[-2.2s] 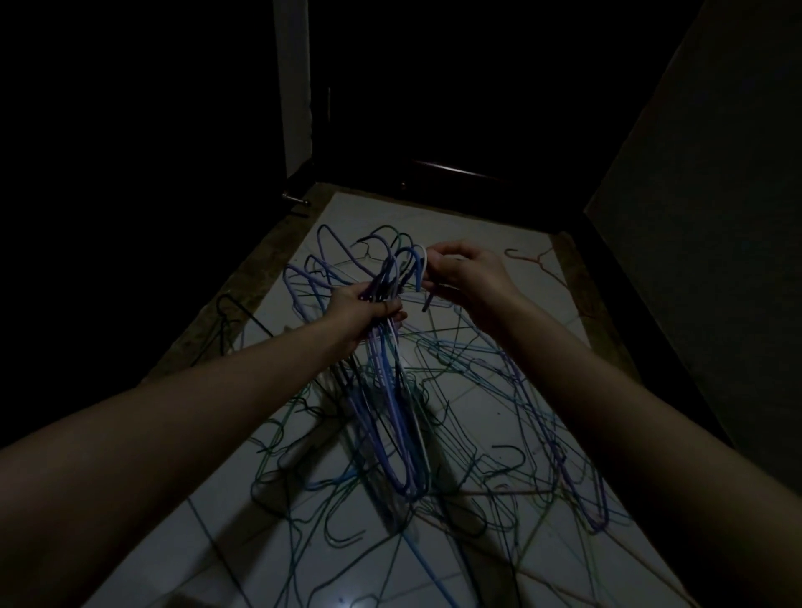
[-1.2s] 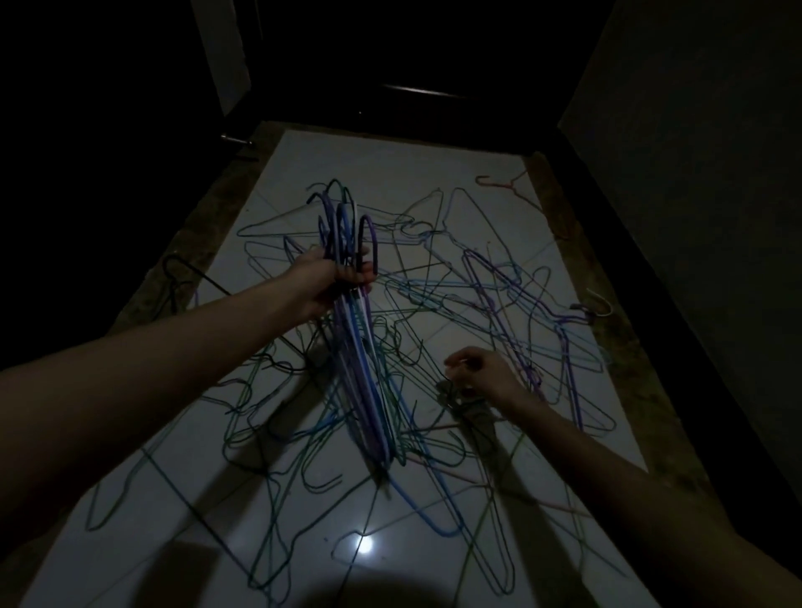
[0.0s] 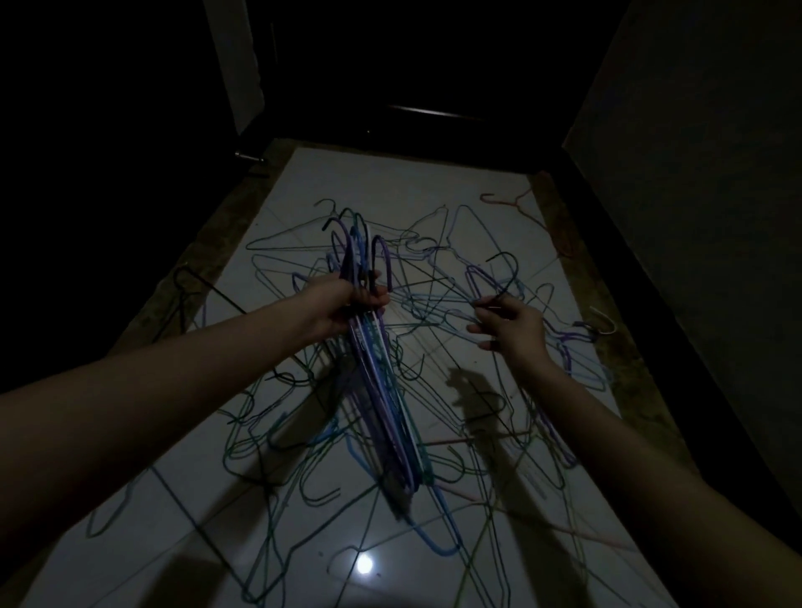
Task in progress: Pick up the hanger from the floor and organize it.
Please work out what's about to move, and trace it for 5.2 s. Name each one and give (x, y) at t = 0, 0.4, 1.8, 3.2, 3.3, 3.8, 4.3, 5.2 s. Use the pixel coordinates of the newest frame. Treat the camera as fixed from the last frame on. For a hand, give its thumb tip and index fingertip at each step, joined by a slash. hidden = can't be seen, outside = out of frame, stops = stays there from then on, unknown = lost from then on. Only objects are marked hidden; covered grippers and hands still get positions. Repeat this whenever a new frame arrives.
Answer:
bunch of wire hangers: (376, 357) (392, 359) (395, 325) (366, 363) (365, 364) (343, 365) (319, 269) hidden
dark wire hanger: (495, 345) (436, 328) hidden hidden hidden hidden hidden hidden
thin black wire hanger: (474, 449) (474, 449) (474, 449) (465, 453) (463, 450) (463, 427) (473, 316) hidden
left hand: (379, 303)/(387, 283) (390, 305)/(403, 279) (400, 271)/(402, 232) (371, 310)/(384, 282) (369, 310)/(383, 281) (352, 313)/(365, 287) (335, 196)/(351, 172) unknown
right hand: (482, 311)/(475, 306) (429, 277)/(437, 276) (398, 327)/(398, 301) (460, 436)/(465, 409) (458, 434)/(465, 408) (464, 396)/(461, 389) (480, 272)/(485, 258) unknown

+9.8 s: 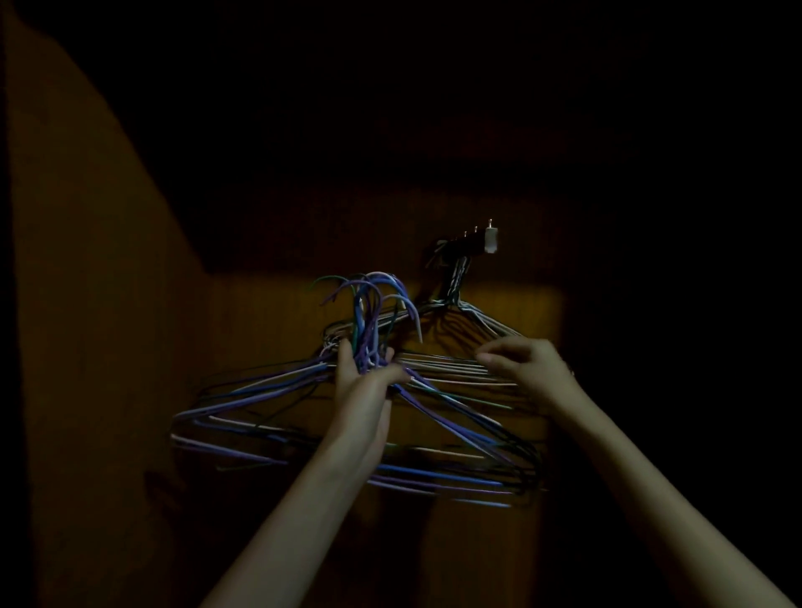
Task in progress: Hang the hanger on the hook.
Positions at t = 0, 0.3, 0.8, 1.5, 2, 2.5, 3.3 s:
bunch of wire hangers: (361, 414) (369, 442) (374, 455) (382, 425) (368, 402) (366, 385) (367, 405)
dark wire hanger: hidden (418, 436) (437, 400) (498, 361) (463, 339) stops
left hand: (403, 378)/(353, 333) (409, 401)/(355, 354) (409, 413)/(361, 361) (422, 385)/(365, 335) (412, 363)/(364, 318) (402, 347)/(361, 307) (407, 365)/(359, 324)
right hand: (475, 354)/(472, 351) (433, 399)/(423, 402) (471, 378)/(461, 372) (532, 326)/(532, 320) (499, 309)/(499, 308) (486, 308)/(483, 307) (490, 328)/(489, 315)

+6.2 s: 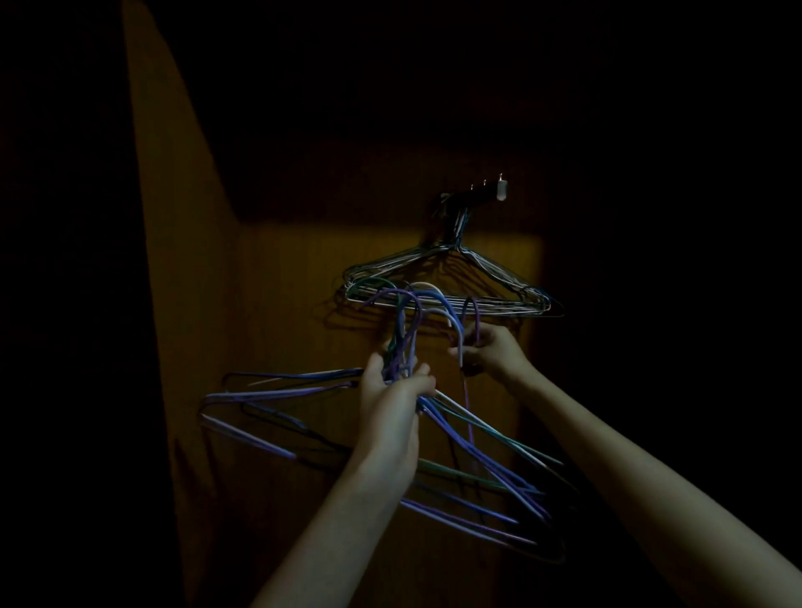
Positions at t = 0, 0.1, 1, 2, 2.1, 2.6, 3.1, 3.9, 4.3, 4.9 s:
bunch of wire hangers: (388, 432) (388, 438) (431, 414) (425, 349) (426, 348) (430, 333) (409, 328) (413, 322) (412, 340) (415, 363)
purple hanger: hidden (451, 405) (454, 378) (469, 326) (472, 322) (490, 277) (475, 273) (456, 277) (463, 281) (463, 281)
white wire hanger: hidden hidden hidden (439, 344) (440, 343) (442, 328) (421, 321) (424, 316) (420, 330) (433, 329)
left hand: (437, 388)/(424, 364) (431, 393)/(399, 357) (459, 373)/(409, 342) (454, 311)/(410, 290) (456, 310)/(408, 286) (456, 299)/(404, 275) (437, 293)/(385, 275) (438, 290)/(391, 271) (439, 307)/(396, 283) (444, 327)/(408, 294)

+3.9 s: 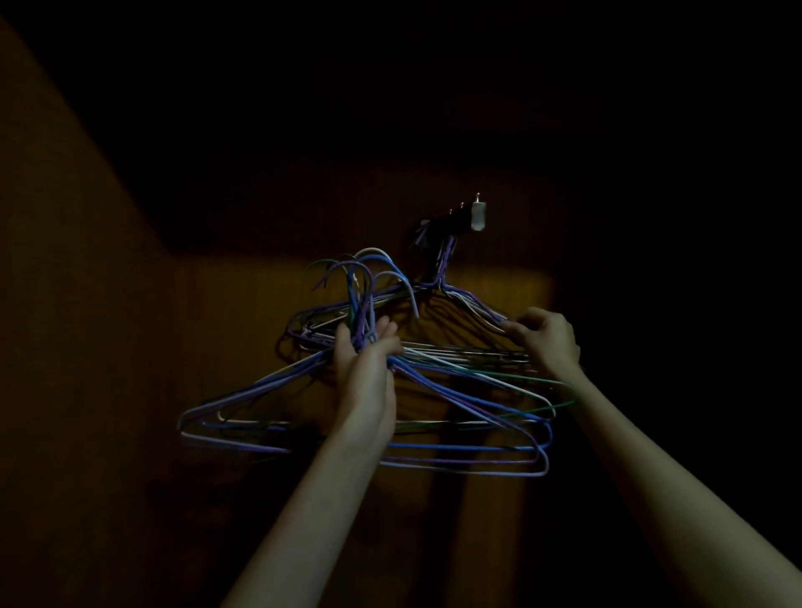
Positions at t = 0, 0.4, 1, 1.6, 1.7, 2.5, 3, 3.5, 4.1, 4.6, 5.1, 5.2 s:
bunch of wire hangers: (366, 394) (359, 422) (354, 464) (379, 501) (379, 510) (323, 542) (316, 557) (379, 535) (373, 475) (380, 443) (358, 415) (359, 411)
white wire hanger: (382, 385) (371, 409) (384, 413) (391, 452) (393, 461) (443, 504) (423, 496) (417, 486) (426, 429) (460, 349) (446, 333) (447, 331)
left hand: (399, 351)/(342, 321) (397, 377)/(346, 338) (397, 412)/(355, 357) (423, 433)/(379, 377) (425, 441)/(384, 378) (396, 462)/(364, 391) (378, 479)/(345, 412) (422, 461)/(384, 410) (416, 424)/(370, 375) (427, 392)/(370, 344) (404, 370)/(361, 328) (400, 365)/(353, 323)
right hand: (500, 321)/(505, 325) (477, 344)/(474, 343) (449, 383)/(447, 395) (425, 395)/(414, 385) (423, 397)/(412, 387) (424, 416)/(422, 412) (414, 408)/(420, 410) (420, 403)/(427, 409) (536, 409)/(539, 407) (582, 349)/(584, 346) (525, 319)/(527, 321) (516, 317)/(521, 319)

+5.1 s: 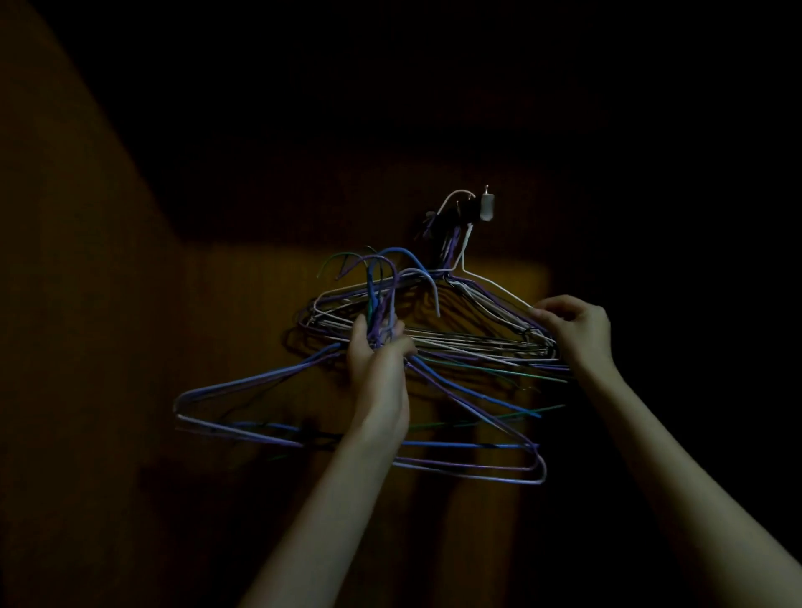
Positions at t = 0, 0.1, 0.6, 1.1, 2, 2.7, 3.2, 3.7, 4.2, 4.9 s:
bunch of wire hangers: (368, 395) (370, 391) (369, 389) (369, 405) (402, 442) (399, 453) (391, 425) (396, 401) (383, 381) (387, 408)
dark green wire hanger: hidden hidden hidden hidden (416, 433) (423, 408) (457, 355) (470, 336) (449, 321) (439, 323)
left hand: (413, 353)/(371, 314) (409, 348)/(363, 308) (403, 348)/(361, 310) (404, 371)/(357, 321) (432, 404)/(381, 350) (418, 415)/(374, 358) (415, 391)/(372, 336) (420, 367)/(376, 313) (406, 350)/(366, 304) (404, 379)/(370, 332)
right hand: (526, 307)/(528, 309) (517, 305)/(522, 308) (505, 314)/(508, 315) (508, 323)/(514, 312) (439, 417)/(442, 419) (473, 373)/(474, 387) (520, 344)/(515, 344) (526, 301)/(524, 299) (495, 285)/(493, 288) (484, 294)/(486, 296)

